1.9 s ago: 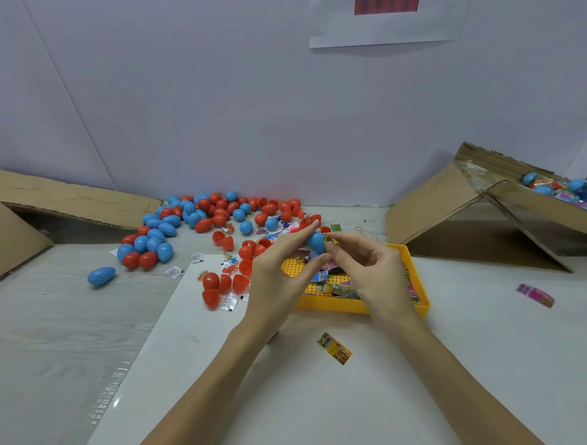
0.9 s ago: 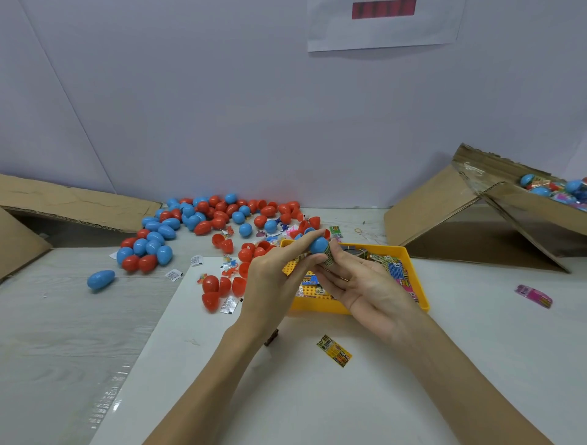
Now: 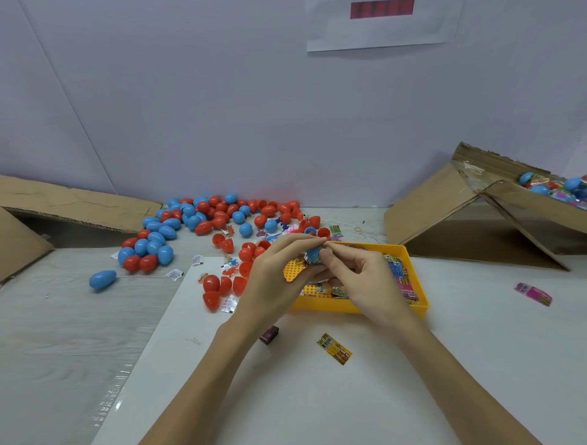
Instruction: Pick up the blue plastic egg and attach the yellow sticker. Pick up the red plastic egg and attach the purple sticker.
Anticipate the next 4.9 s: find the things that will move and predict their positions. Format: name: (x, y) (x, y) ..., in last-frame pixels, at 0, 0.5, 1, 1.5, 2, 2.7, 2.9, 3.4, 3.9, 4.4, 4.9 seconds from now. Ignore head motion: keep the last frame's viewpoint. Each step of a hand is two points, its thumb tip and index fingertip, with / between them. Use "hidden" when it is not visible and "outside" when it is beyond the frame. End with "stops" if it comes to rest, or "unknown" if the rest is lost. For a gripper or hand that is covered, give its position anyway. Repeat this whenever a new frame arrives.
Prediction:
blue plastic egg: (315, 254) (317, 249) (318, 253) (326, 260) (518, 170) hidden hidden hidden hidden hidden hidden
yellow sticker sleeve: (318, 254) (321, 248) (323, 251) (329, 260) (513, 167) hidden hidden hidden hidden hidden hidden
blue plastic egg: (165, 254) (165, 254) (165, 254) (165, 254) (165, 254) (165, 254) (165, 254) (165, 254) (161, 250) (207, 241) (220, 243)
left hand: (318, 265)/(320, 235) (312, 261)/(309, 225) (317, 262)/(316, 241) (323, 275)/(329, 249) (318, 272)/(312, 260) (286, 244)/(279, 231) (251, 257)/(250, 245) (239, 252)/(241, 250) (174, 258)/(157, 245) (211, 249)/(205, 221) (324, 264)/(327, 244)
right hand: (323, 250)/(314, 236) (325, 253)/(322, 240) (319, 255)/(317, 244) (317, 264)/(321, 248) (490, 153)/(437, 157) (351, 241)/(336, 244) (352, 241)/(336, 244) (352, 243)/(337, 246) (351, 243)/(335, 245) stops

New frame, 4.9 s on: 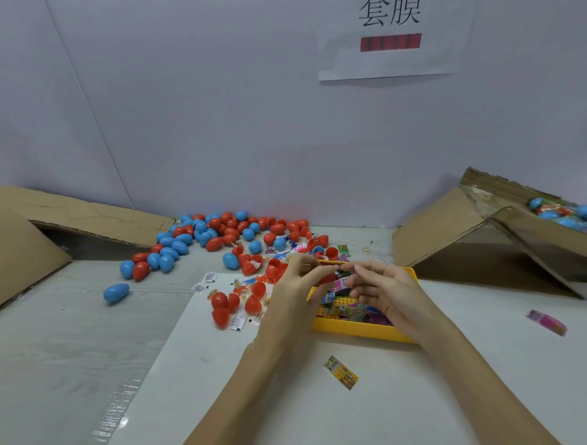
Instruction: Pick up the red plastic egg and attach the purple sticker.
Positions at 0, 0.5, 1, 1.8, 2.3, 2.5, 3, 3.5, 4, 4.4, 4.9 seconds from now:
red plastic egg: hidden (335, 273) (332, 274) (312, 264) (307, 269) (308, 269) (310, 270) (321, 271) stops
purple-blue sticker sleeve: (322, 298) (322, 298) (322, 298) (322, 298) (320, 299) (319, 299) (336, 288) (341, 266) (341, 264) (345, 271) (341, 268)
left hand: (331, 285)/(334, 265) (332, 288)/(335, 256) (336, 281)/(327, 255) (318, 270)/(312, 249) (316, 272)/(309, 254) (316, 273)/(309, 255) (319, 274)/(312, 257) (330, 273)/(324, 259) (333, 277)/(330, 260) (334, 274)/(329, 257) (331, 275)/(326, 257)
right hand: (355, 267)/(342, 267) (329, 282)/(340, 271) (340, 271)/(340, 272) (346, 275)/(337, 270) (325, 290)/(323, 298) (323, 293)/(322, 305) (343, 283)/(338, 258) (350, 270)/(349, 264) (349, 266)/(346, 269) (354, 260)/(349, 269) (352, 260)/(345, 263)

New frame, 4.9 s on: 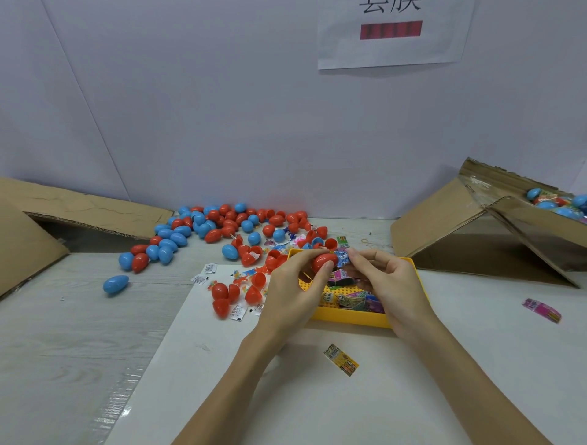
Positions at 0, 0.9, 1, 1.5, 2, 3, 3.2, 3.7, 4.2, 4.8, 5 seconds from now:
purple-blue sticker sleeve: (341, 258) (337, 254) (338, 255) (344, 255) (336, 263) (337, 256) (337, 252) (339, 258) (337, 265) (335, 267) (335, 269)
left hand: (331, 264)/(326, 248) (321, 256)/(317, 237) (321, 256)/(317, 237) (324, 257)/(324, 240) (327, 260)/(328, 238) (332, 265)/(324, 238) (328, 260)/(322, 241) (331, 263)/(323, 223) (328, 262)/(328, 235) (326, 262)/(329, 239) (327, 264)/(330, 242)
right hand: (352, 250)/(345, 253) (350, 258)/(343, 250) (348, 258)/(342, 251) (354, 250)/(346, 254) (340, 263)/(336, 261) (339, 262)/(336, 246) (340, 259)/(336, 247) (338, 256)/(330, 249) (334, 255)/(324, 256) stops

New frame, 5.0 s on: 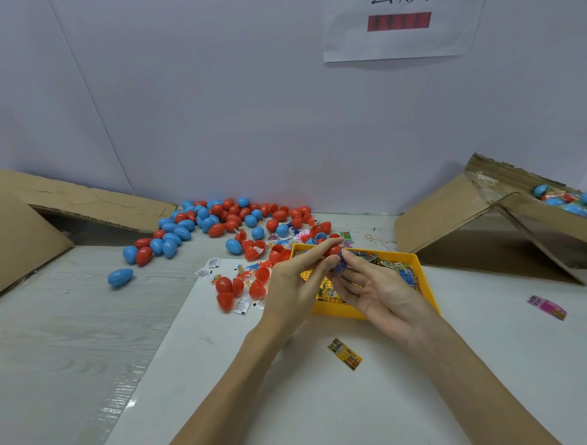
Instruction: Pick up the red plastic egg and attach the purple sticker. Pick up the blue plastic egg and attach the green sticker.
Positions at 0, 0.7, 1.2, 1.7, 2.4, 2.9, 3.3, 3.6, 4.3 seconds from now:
red plastic egg: (336, 255) (337, 262) (338, 258) (340, 255) (336, 248) (339, 260) (340, 258) (331, 257) (535, 188)
purple-blue sticker sleeve: (339, 264) (339, 267) (338, 261) (342, 257) (337, 249) (342, 260) (344, 256) (339, 255) (530, 186)
left hand: (332, 259)/(335, 237) (331, 258)/(335, 242) (327, 253)/(338, 240) (336, 254)/(341, 238) (327, 251)/(326, 237) (335, 278)/(342, 247) (337, 273)/(338, 244) (332, 268)/(333, 238) (321, 273)/(319, 255)
right hand: (338, 252)/(329, 250) (338, 254)/(328, 256) (339, 250)/(324, 250) (345, 246)/(331, 245) (339, 256)/(339, 236) (330, 262)/(338, 245) (335, 257)/(337, 249) (336, 259)/(331, 256) (380, 234)/(363, 236)

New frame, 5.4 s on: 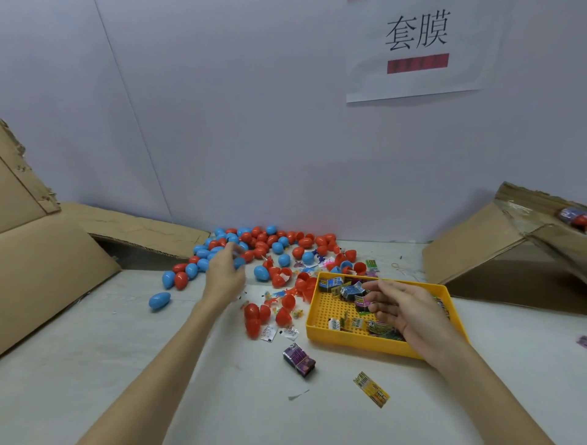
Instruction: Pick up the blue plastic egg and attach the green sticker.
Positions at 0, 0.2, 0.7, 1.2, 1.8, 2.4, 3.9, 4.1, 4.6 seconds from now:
blue plastic egg: (238, 262) (324, 277) (350, 291) (353, 291) (336, 287) (309, 281) (323, 293) (325, 294) (330, 284)
left hand: (239, 266)/(243, 255) (330, 278)/(327, 263) (357, 300)/(355, 274) (358, 297)/(354, 275) (340, 292)/(339, 273) (317, 279)/(318, 268) (343, 288)/(344, 288) (345, 293)/(346, 289) (335, 285)/(336, 264)
right hand: (379, 283)/(364, 288) (374, 285)/(362, 282) (361, 289)/(353, 290) (361, 293)/(349, 279) (374, 288)/(365, 277) (347, 307)/(334, 295) (365, 294)/(353, 297) (346, 297)/(351, 282) (362, 288)/(357, 297)

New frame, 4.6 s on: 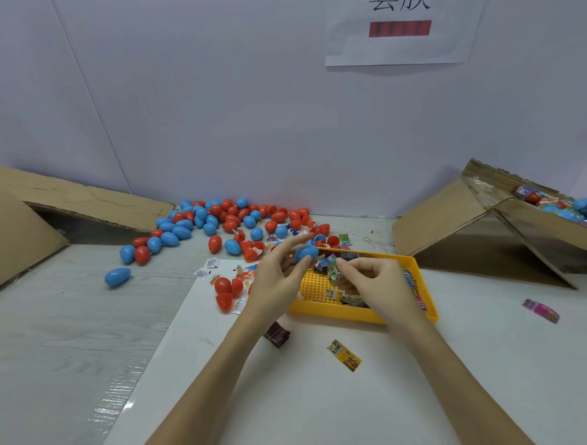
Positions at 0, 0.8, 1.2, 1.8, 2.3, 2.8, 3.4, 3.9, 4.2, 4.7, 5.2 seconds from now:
blue plastic egg: (307, 254) (322, 258) (322, 262) (324, 261) (323, 259) (322, 258) (321, 259) (328, 251) (327, 252) (328, 256) (330, 257)
green sticker sleeve: (336, 271) (342, 267) (338, 269) (337, 264) (335, 253) (335, 253) (334, 254) (337, 261) stops
left hand: (311, 257)/(312, 236) (323, 265)/(324, 242) (324, 267)/(327, 243) (327, 265)/(320, 234) (325, 260)/(320, 242) (324, 264)/(320, 238) (320, 264)/(320, 240) (334, 265)/(325, 228) (324, 261)/(323, 231) (324, 262)/(326, 236) (319, 259)/(325, 238)
right hand: (338, 259)/(332, 268) (347, 253)/(340, 268) (341, 256)/(334, 267) (335, 258)/(335, 249) (336, 257)/(337, 246) (335, 255)/(339, 243) (332, 257)/(335, 245) (338, 253)/(325, 250) (335, 253)/(321, 254) (335, 255)/(317, 260) (334, 254)/(313, 262)

